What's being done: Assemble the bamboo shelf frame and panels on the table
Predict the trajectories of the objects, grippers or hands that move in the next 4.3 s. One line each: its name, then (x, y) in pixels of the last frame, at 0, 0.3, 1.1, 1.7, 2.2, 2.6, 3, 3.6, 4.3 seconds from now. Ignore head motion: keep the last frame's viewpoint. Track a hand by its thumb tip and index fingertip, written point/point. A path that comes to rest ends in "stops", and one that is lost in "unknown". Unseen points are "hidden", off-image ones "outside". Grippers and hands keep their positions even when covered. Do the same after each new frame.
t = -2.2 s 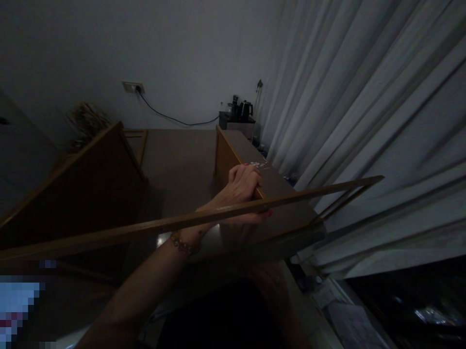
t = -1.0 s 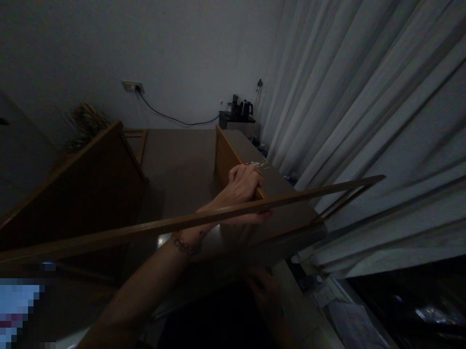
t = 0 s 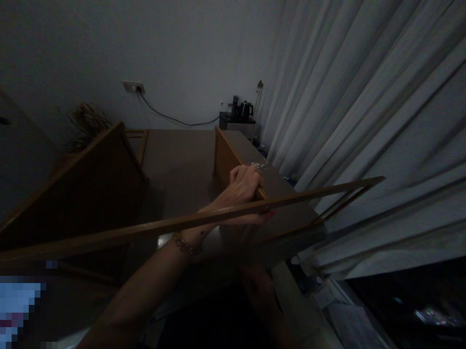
right hand: (246, 276)/(237, 267) (251, 276)/(244, 269) (252, 271)/(251, 264) (245, 281)/(240, 264) (243, 280)/(237, 272) (249, 273)/(242, 268) (248, 274)/(250, 274) (250, 273)/(245, 272) (249, 278)/(241, 264)

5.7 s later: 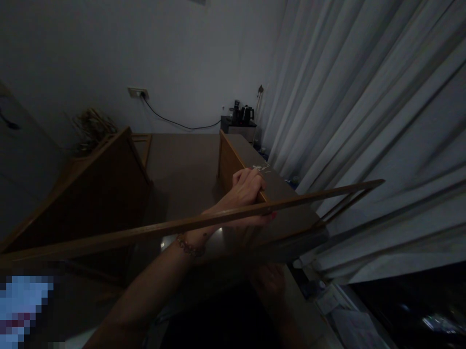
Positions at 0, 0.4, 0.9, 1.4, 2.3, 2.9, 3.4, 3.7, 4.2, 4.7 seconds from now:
right hand: (251, 270)/(253, 281) (251, 273)/(247, 271) (249, 282)/(243, 267) (247, 273)/(245, 264) (249, 267)/(248, 278) (247, 278)/(243, 274) (248, 279)/(242, 273) (252, 275)/(248, 271) (252, 270)/(252, 279) (251, 268)/(251, 265)

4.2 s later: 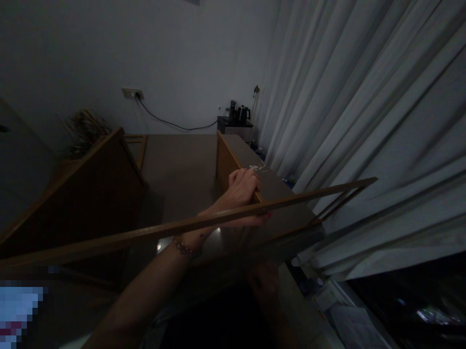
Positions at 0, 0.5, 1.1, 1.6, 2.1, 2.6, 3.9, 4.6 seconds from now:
right hand: (250, 270)/(250, 279) (248, 268)/(249, 264) (247, 277)/(242, 267) (245, 277)/(240, 270) (248, 271)/(240, 273) (246, 275)/(238, 265) (248, 271)/(245, 271) (246, 273)/(241, 269)

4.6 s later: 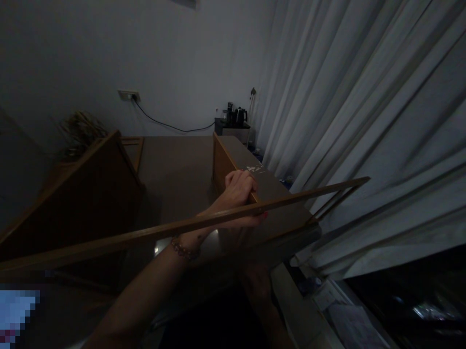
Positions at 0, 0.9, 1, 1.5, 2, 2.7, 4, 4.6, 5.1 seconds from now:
bamboo shelf panel: (225, 171) (226, 169) (225, 168) (223, 159) (224, 161) stops
left hand: (266, 215)/(255, 194) (267, 223)/(259, 192) (265, 223)/(257, 191) (253, 220)/(250, 184) (261, 221)/(256, 196) (265, 214)/(255, 201) (269, 218)/(252, 203) (266, 211)/(254, 205) (268, 211)/(254, 205)
right hand: (244, 274)/(239, 270) (274, 228)/(269, 224) (268, 222)/(261, 219) (259, 211)/(253, 203) (252, 214)/(248, 211) (267, 217)/(260, 222) (263, 206)/(278, 205) (268, 204)/(301, 185) (302, 240)/(324, 203)

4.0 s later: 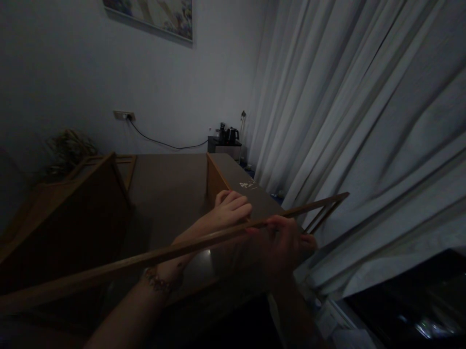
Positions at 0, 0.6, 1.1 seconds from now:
right hand: (252, 225)/(267, 223) (257, 223)/(287, 204) (289, 257)/(306, 221)

